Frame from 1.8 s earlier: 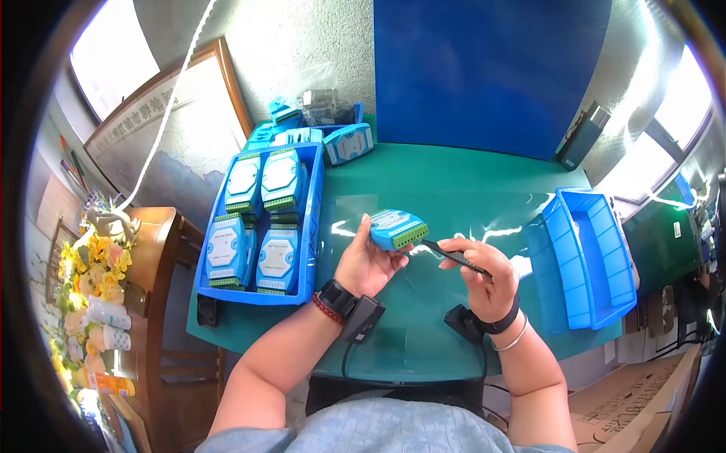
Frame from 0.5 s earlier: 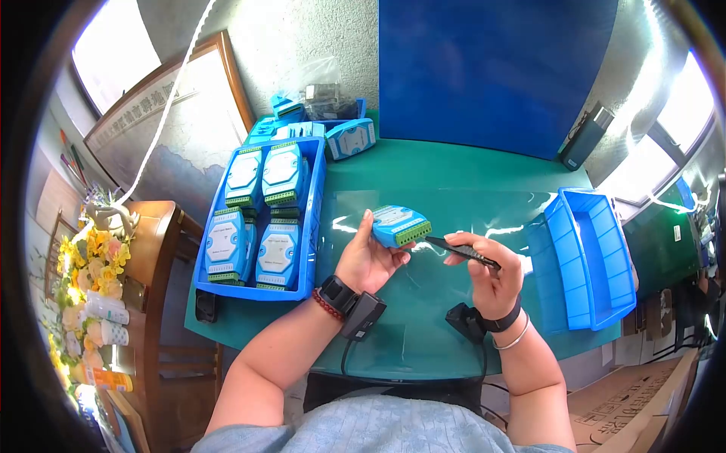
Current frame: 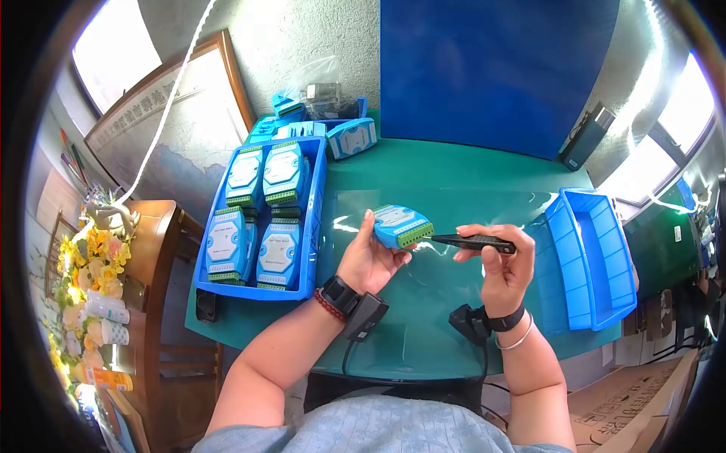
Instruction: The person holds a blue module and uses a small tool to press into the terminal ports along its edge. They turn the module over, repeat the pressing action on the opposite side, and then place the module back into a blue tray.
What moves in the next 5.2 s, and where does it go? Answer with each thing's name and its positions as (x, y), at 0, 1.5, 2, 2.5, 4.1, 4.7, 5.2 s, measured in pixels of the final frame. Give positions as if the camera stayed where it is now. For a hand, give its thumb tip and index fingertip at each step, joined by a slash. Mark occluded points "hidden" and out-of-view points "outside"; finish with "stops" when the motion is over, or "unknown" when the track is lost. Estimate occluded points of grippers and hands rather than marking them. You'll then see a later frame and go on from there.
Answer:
small black screwdriver: (471, 241) (459, 257) (462, 254) (474, 237) (455, 262) (462, 250) (471, 239)
right hand: (489, 249)/(496, 228) (463, 267)/(472, 252) (469, 264)/(477, 246) (493, 241)/(500, 221) (458, 271)/(465, 261) (474, 260)/(480, 240) (490, 245)/(497, 223)

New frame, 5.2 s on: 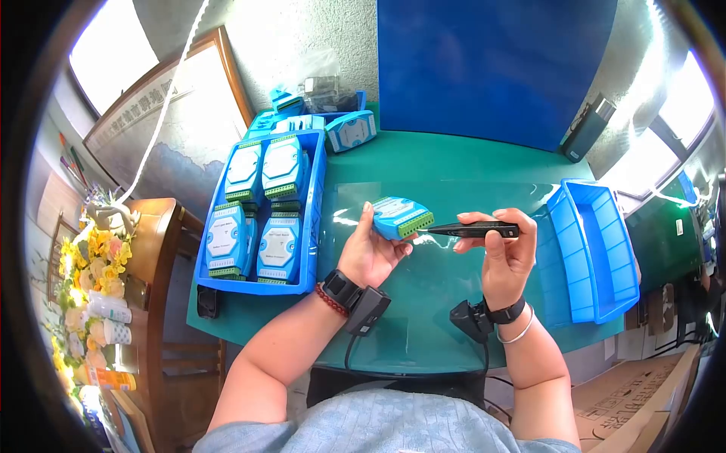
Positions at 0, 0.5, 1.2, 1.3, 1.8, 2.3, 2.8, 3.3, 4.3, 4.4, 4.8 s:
small black screwdriver: (472, 230) (455, 251) (454, 254) (454, 254) (461, 247) (470, 230) (460, 242) (453, 256) (456, 251) (459, 247) (468, 232)
right hand: (492, 236)/(498, 214) (464, 260)/(472, 244) (456, 262)/(462, 257) (457, 263)/(462, 258) (469, 257)/(478, 237) (493, 230)/(499, 211) (473, 251)/(481, 232) (456, 264)/(465, 255) (463, 262)/(472, 245) (468, 258)/(477, 238) (490, 235)/(496, 215)

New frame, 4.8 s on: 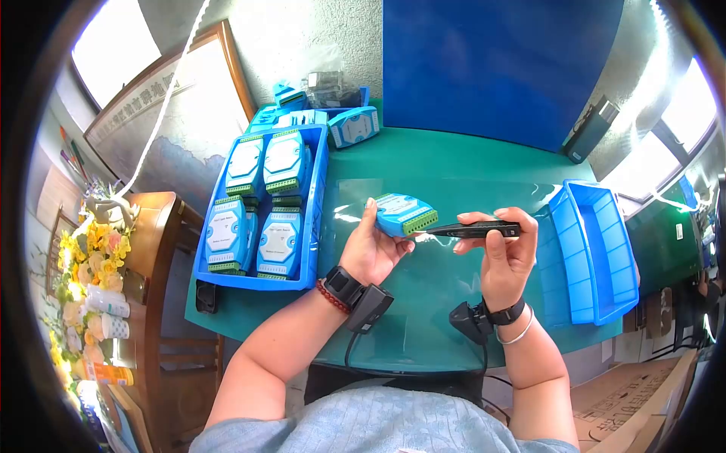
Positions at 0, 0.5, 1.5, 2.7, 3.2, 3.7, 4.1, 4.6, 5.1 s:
blue module with green terminals: (406, 214) (405, 215) (405, 213) (399, 210) (405, 202) (419, 211) (436, 220) (313, 239) (266, 231)
small black screwdriver: (472, 230) (457, 248) (448, 259) (484, 224) (463, 240) (472, 241) (485, 244) (481, 243) (480, 240)
left hand: (369, 199)/(402, 202) (368, 199)/(401, 202) (369, 199)/(404, 203) (371, 199)/(396, 197) (404, 224)/(396, 189) (419, 242)/(403, 190) (437, 267)/(413, 190) (332, 276)/(278, 227) (286, 248)/(238, 227)
right hand: (494, 234)/(501, 213) (468, 260)/(476, 243) (448, 269)/(456, 268) (505, 223)/(510, 201) (465, 213)/(457, 209) (470, 212)/(463, 220) (479, 212)/(474, 225) (483, 213)/(465, 210) (484, 210)/(471, 207)

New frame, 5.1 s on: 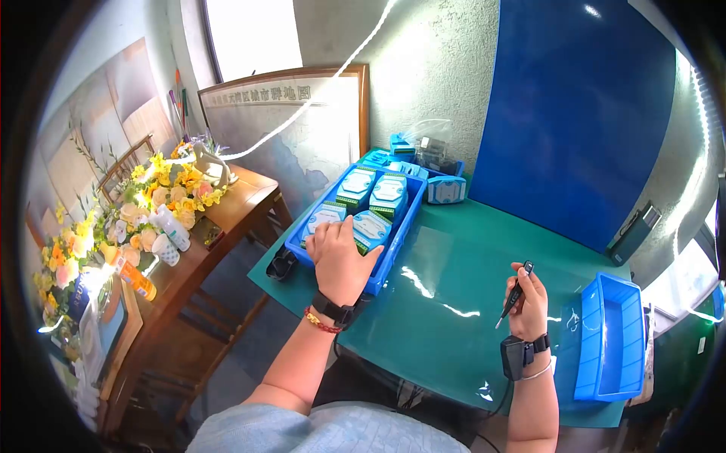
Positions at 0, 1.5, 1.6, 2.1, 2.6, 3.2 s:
small black screwdriver: (515, 292) (512, 284) (512, 285) (515, 287) (519, 285) (525, 281)
blue module with green terminals: (388, 193) (388, 193) (388, 193) (388, 193) (402, 189) (436, 167)
left hand: (376, 249)/(350, 219) (324, 204)/(319, 198) (317, 192)/(310, 186) (371, 180)/(357, 177) (406, 205)/(389, 191) (434, 162)/(439, 160)
right hand: (523, 269)/(515, 266) (527, 271)/(520, 269) (527, 271)/(520, 270) (530, 270)/(523, 269) (532, 269)/(526, 268) (542, 266)/(534, 266)

